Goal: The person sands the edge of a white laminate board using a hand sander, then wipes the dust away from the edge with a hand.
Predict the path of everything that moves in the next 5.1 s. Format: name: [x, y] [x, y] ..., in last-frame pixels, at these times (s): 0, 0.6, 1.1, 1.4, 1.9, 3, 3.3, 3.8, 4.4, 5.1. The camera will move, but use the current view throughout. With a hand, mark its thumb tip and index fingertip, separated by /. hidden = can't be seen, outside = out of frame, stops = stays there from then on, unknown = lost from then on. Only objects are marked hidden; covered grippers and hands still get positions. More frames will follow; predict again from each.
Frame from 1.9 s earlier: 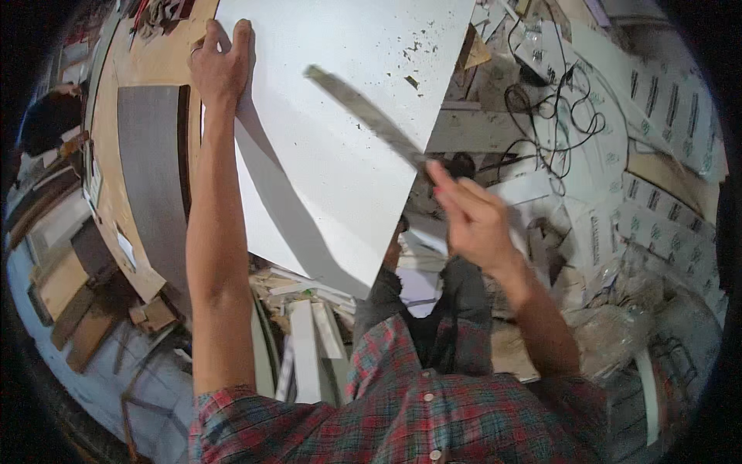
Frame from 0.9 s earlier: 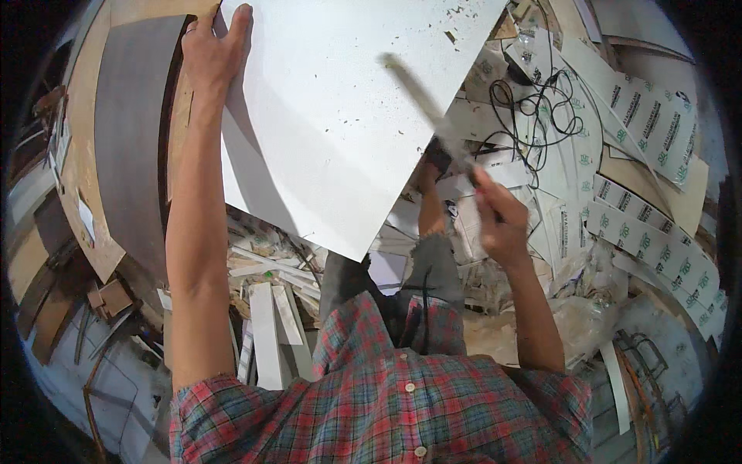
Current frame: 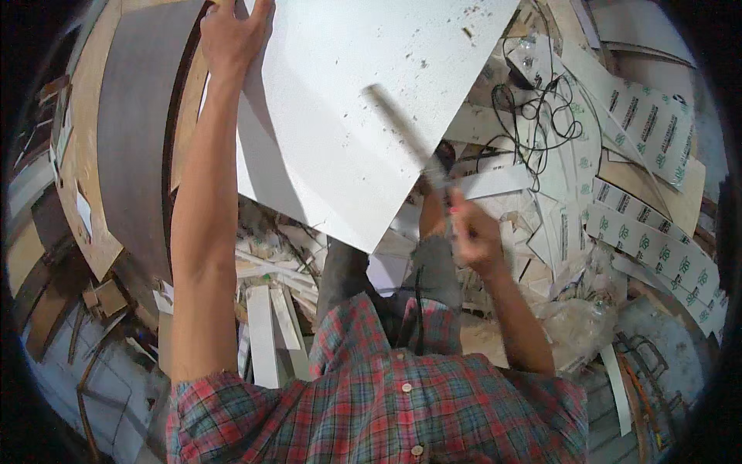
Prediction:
white laminate board: [359, 58] [365, 6] outside outside [361, 20] [360, 26] [360, 27] stops
metal file with red handle: [423, 157] [431, 163] [600, 19] [504, 99] [407, 129] [394, 159] [387, 165] [429, 177] [385, 175] [401, 168]
left hand: outside [272, 222]/[253, 217] [281, 201]/[292, 200] [292, 187]/[293, 191] [223, 74]/[205, 75] [227, 70]/[208, 75] stops
right hand: [464, 212]/[460, 187] [479, 195]/[469, 174] [599, 47]/[597, 31] [515, 165]/[518, 136] [462, 198]/[459, 170] [455, 222]/[449, 200] [447, 232]/[439, 209] [440, 234]/[440, 208] [432, 238]/[429, 216] [428, 242]/[428, 218]

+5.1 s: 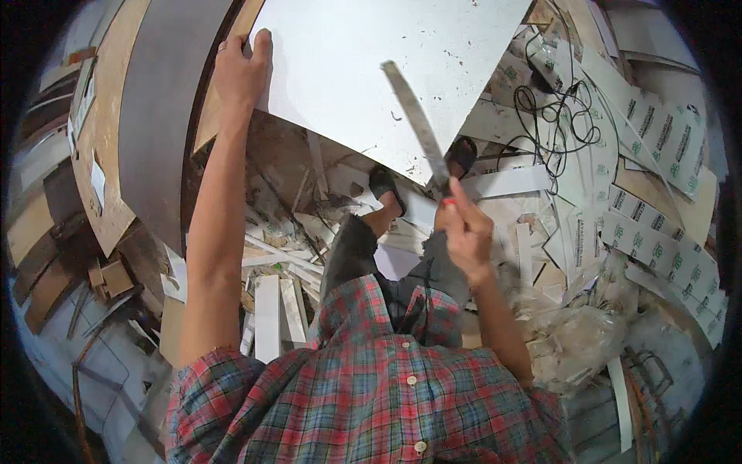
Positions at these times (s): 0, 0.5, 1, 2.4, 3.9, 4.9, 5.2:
white laminate board: [388, 17] outside stops
metal file with red handle: [429, 145] [499, 224] [537, 268] [601, 176] outside [621, 9] [622, 8]
left hand: [266, 33]/[245, 37] [286, 36]/[259, 23] [452, 206]/[454, 169] outside outside outside outside/[577, 1]
right hand: [452, 221]/[453, 196] [495, 267]/[502, 242] [517, 297]/[533, 280] [606, 200]/[607, 187] [607, 3]/outside [636, 32]/[629, 20] [628, 18]/[621, 14]

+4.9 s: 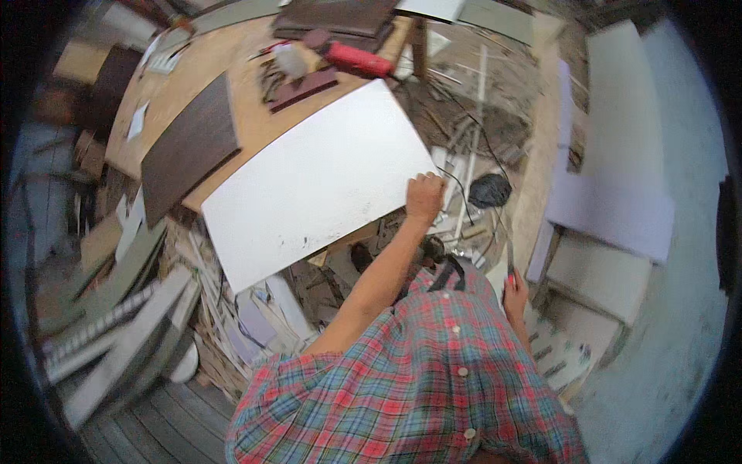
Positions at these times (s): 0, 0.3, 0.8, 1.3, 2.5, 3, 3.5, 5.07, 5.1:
white laminate board: [319, 174] [319, 174] [319, 174] [310, 203] [294, 195] [295, 198] [304, 192] [321, 189] [321, 188]
metal file with red handle: [510, 255] [522, 253] [445, 131] [459, 153] [404, 253] [390, 256] [406, 195] [403, 236] [402, 236]
left hand: [444, 185]/[440, 185] [426, 246]/[420, 247] [264, 282]/[272, 282] [237, 292]/[252, 281] [188, 194]/[199, 196] [244, 187]/[235, 171] [385, 166]/[383, 151] [385, 218]/[376, 191] [385, 219]/[375, 191]
right hand: [506, 279]/[513, 267] [515, 264]/[518, 257] [447, 139]/[452, 143] [459, 170]/[462, 172] [384, 270]/[393, 263] [383, 264]/[380, 260] [393, 209]/[393, 201] [415, 273]/[414, 253] [415, 273]/[414, 253]

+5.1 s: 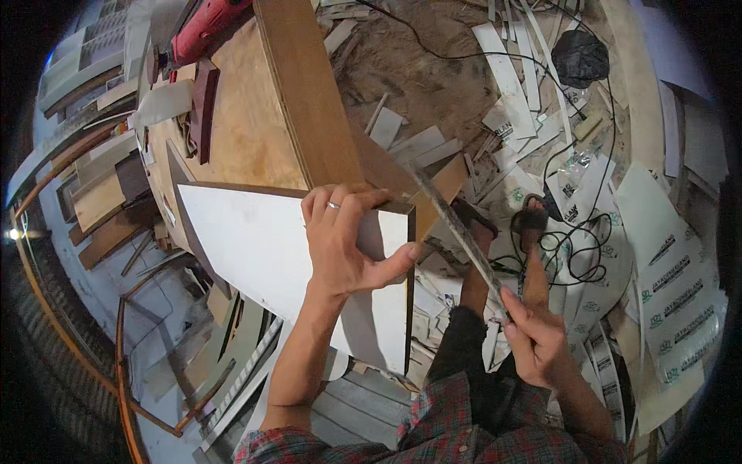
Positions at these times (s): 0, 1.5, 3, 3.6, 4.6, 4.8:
white laminate board: [284, 255] [285, 244] [290, 260] [292, 252] [312, 260] [309, 261]
metal file with red handle: [473, 252] [422, 172] [446, 185] [415, 213] [465, 291] [409, 268]
left hand: [419, 248]/[377, 199] [413, 242]/[376, 194] [403, 227]/[391, 192] [400, 230]/[388, 199] [290, 187]/[277, 159] [285, 187]/[277, 158]
right hand: [508, 324]/[501, 285] [463, 261]/[448, 213] [492, 266]/[481, 225] [467, 291]/[458, 257] [535, 308]/[499, 299] [502, 287]/[447, 285]

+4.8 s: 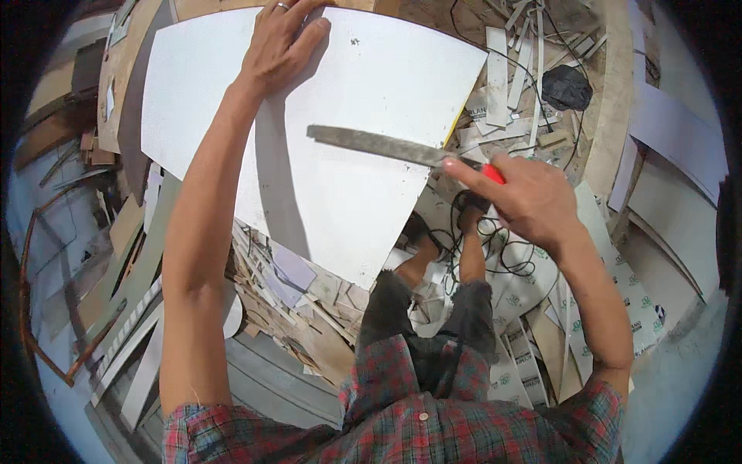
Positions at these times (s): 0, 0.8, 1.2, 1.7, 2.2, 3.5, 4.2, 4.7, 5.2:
metal file with red handle: [415, 153] [439, 135] [464, 140] [456, 106] [444, 76] [446, 74] [462, 77] [447, 70] [448, 63]
left hand: [324, 23]/[326, 1] [314, 28]/[320, 6] [308, 33]/[315, 10] [307, 35]/[315, 14] [305, 35]/[313, 14] [304, 40]/[307, 19] stops
right hand: [505, 197]/[462, 172] [530, 163]/[484, 145] [538, 168]/[499, 141] [534, 148]/[492, 120] [534, 117]/[492, 93] [528, 101]/[489, 87] [529, 104]/[491, 85] [523, 99]/[483, 84] [525, 96]/[487, 79]

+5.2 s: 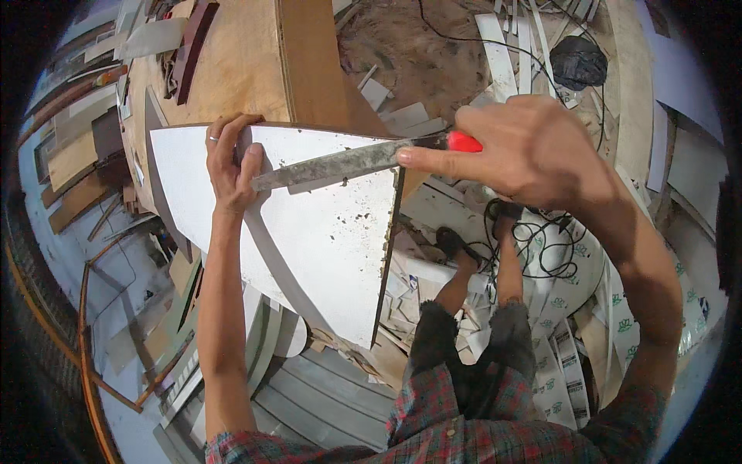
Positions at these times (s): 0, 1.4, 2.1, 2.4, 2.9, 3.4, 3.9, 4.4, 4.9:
metal file with red handle: [373, 159] [543, 216] [549, 204] [543, 198] [428, 249] [449, 175] [464, 239] [417, 235] [414, 244]
left hand: [257, 148]/[255, 119] [405, 144]/[388, 146] [396, 189]/[371, 158] [442, 318]/[451, 309] [281, 172]/[264, 134] [284, 170]/[268, 132] [286, 159]/[266, 114] [287, 161]/[272, 114] [285, 165]/[271, 120]
right hand: [482, 160]/[423, 161] [560, 270]/[560, 247] [563, 256]/[561, 231] [555, 259]/[555, 234] [514, 257]/[464, 246] [507, 252]/[473, 229] [501, 309]/[497, 274] [463, 296]/[442, 266] [459, 307]/[442, 274]

